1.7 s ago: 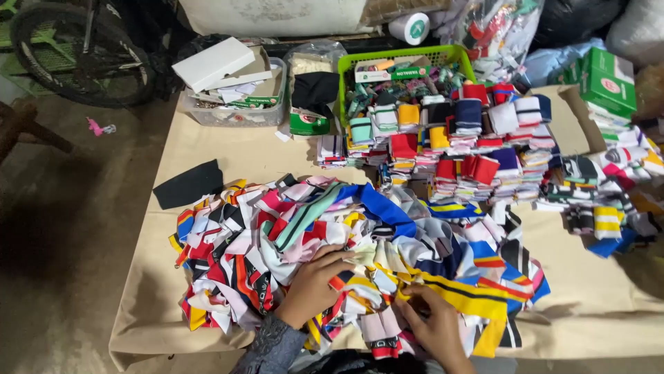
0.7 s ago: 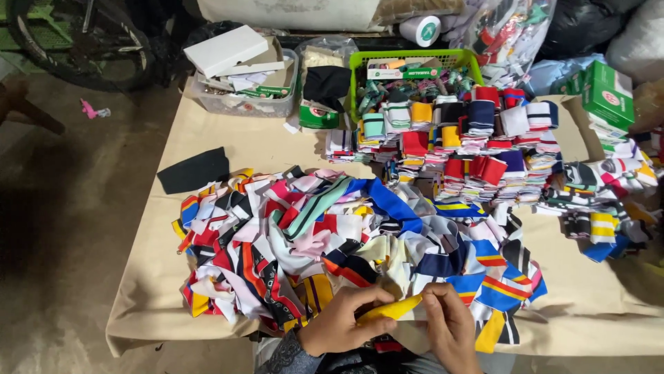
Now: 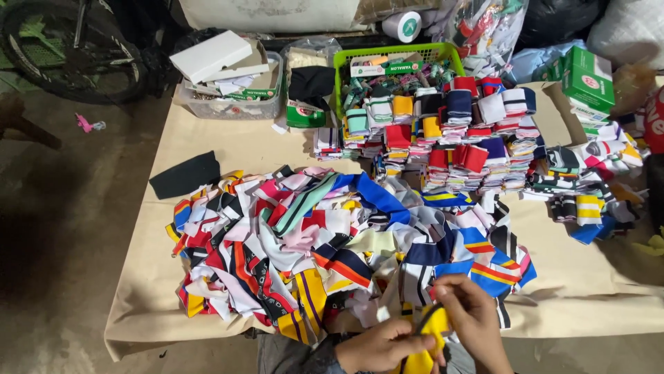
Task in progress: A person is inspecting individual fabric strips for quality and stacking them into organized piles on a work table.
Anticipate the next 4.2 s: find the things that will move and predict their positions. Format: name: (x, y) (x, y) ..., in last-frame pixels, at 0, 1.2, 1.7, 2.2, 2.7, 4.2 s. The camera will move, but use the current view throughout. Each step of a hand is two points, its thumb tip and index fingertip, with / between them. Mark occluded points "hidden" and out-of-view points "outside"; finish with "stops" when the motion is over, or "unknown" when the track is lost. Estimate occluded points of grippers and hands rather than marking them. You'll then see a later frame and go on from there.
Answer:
yellow fabric strip with black stripe and cream under-layer: (427, 338) (370, 294) (380, 304) (381, 312) (387, 293) (381, 250)
left hand: (433, 335)/(443, 354) (371, 289)/(384, 258) (361, 291)/(363, 248) (363, 288)/(368, 252) (325, 252)/(349, 229) (353, 235)/(359, 219)
right hand: (439, 288)/(433, 285) (374, 319)/(374, 304) (405, 348)/(393, 335) (406, 353)/(396, 334) (445, 351)/(431, 322) (390, 279)/(395, 242)

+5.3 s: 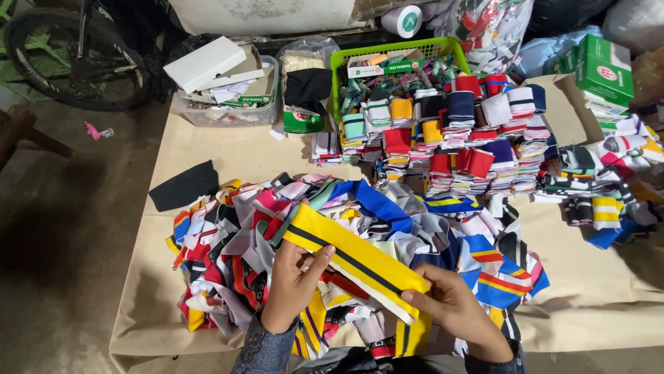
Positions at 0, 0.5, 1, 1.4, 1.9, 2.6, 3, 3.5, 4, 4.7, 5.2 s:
yellow fabric strip with black stripe and cream under-layer: (358, 262) (349, 267) (361, 267) (388, 280) (370, 268) (380, 255) (379, 255) (377, 253) (379, 252) (372, 248) (345, 229)
left hand: (330, 253)/(312, 212) (297, 245)/(288, 220) (275, 251)/(275, 251) (391, 276)/(393, 269) (376, 272)/(383, 242) (374, 248)/(376, 244) (382, 267)/(377, 262) (379, 260)/(378, 257) (381, 251)/(380, 256) (376, 257)/(371, 253) (351, 237)/(350, 238)
right hand: (404, 295)/(402, 290) (415, 293)/(404, 291) (412, 273)/(403, 273) (397, 274)/(394, 281) (394, 280)/(390, 276) (403, 258)/(399, 254) (412, 254)/(403, 247) (418, 253)/(407, 251) (410, 262)/(417, 263) (410, 258)/(412, 256) (391, 251)/(394, 237)

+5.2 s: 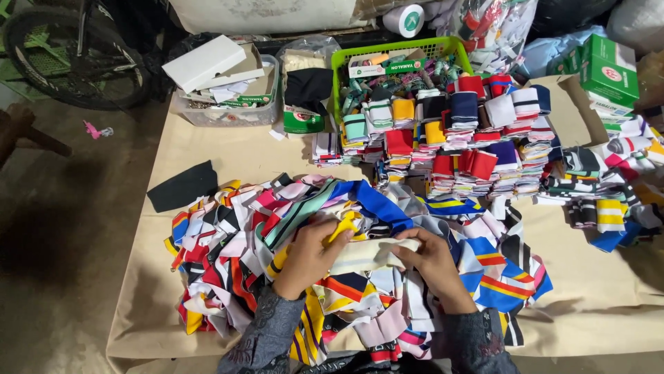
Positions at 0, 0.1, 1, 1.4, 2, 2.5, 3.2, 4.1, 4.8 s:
yellow fabric strip with black stripe and cream under-layer: (345, 229) (357, 234) (390, 250) (386, 245) (387, 247) (387, 247) (390, 246) (415, 278) (386, 274)
left hand: (351, 237)/(350, 238) (366, 236)/(367, 238) (404, 248)/(404, 249) (404, 248)/(396, 246) (411, 254)/(402, 253) (408, 247)/(400, 252) (408, 248)/(390, 260) (383, 293)/(365, 294) (310, 315)/(310, 290)
right hand: (392, 251)/(395, 237) (391, 251)/(392, 233) (402, 245)/(397, 234) (406, 242)/(408, 236) (404, 246)/(404, 242) (408, 240)/(406, 239) (407, 245)/(405, 243) (500, 248)/(504, 244) (475, 250)/(472, 248)

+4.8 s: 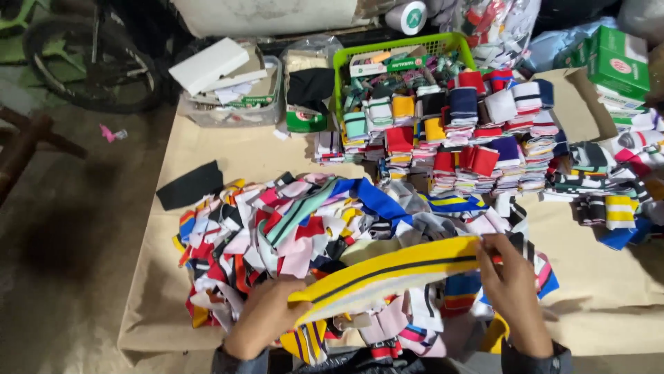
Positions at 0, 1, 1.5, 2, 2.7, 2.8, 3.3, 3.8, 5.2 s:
yellow fabric strip with black stripe and cream under-layer: (386, 270) (409, 261) (415, 248) (417, 240) (404, 245) (385, 245) (388, 248) (375, 249) (409, 230)
left hand: (310, 309)/(311, 286) (310, 282)/(317, 279) (320, 253)/(321, 250) (317, 232)/(315, 235) (323, 236)/(325, 231) (323, 236)/(321, 234) (324, 242)/(324, 239) (344, 261)/(349, 260) (369, 220)/(370, 215)
right hand: (477, 246)/(474, 245) (532, 232)/(526, 230) (531, 239)/(526, 235) (528, 241)/(523, 237) (494, 233)/(486, 232) (451, 231)/(447, 231) (328, 241)/(323, 240) (357, 265)/(340, 245) (455, 239)/(448, 233)

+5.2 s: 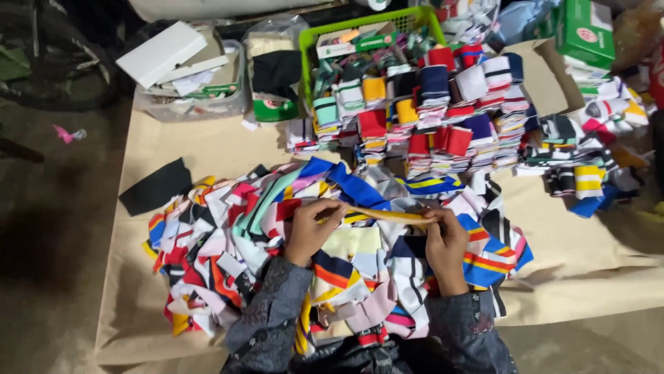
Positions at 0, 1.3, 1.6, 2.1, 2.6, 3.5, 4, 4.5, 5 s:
yellow fabric strip with black stripe and cream under-layer: (388, 216) (385, 215) (381, 224) (385, 226) (382, 225) (390, 222) (388, 225) (367, 218) (350, 210)
right hand: (433, 220)/(426, 216) (434, 224)/(432, 219) (422, 244)/(416, 239) (427, 255)/(429, 247) (419, 261)/(424, 257) (432, 226)/(436, 215) (433, 231)/(436, 223) (384, 216)/(387, 203) (363, 214)/(362, 203)

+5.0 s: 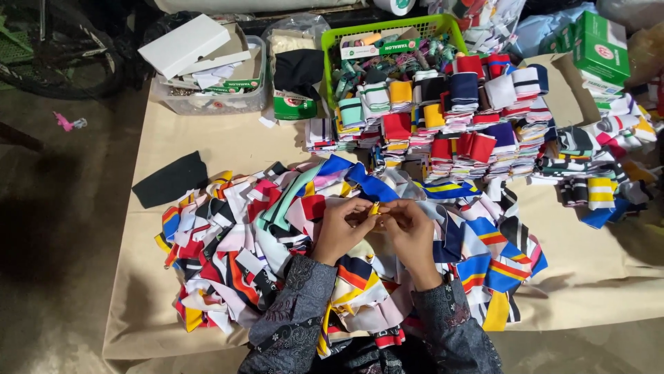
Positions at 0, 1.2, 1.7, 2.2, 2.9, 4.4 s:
yellow fabric strip with black stripe and cream under-layer: (375, 212) (416, 231) (413, 230) (410, 229) (416, 229) (397, 219)
left hand: (380, 216)/(375, 204) (410, 233)/(426, 225) (402, 226)/(420, 219) (398, 224)/(417, 215) (404, 238)/(414, 213) (386, 215)/(399, 202)
right hand: (387, 216)/(386, 206) (419, 221)/(415, 223) (427, 224)/(417, 226) (427, 226)/(413, 222) (426, 221)/(430, 208) (409, 218)/(399, 208)

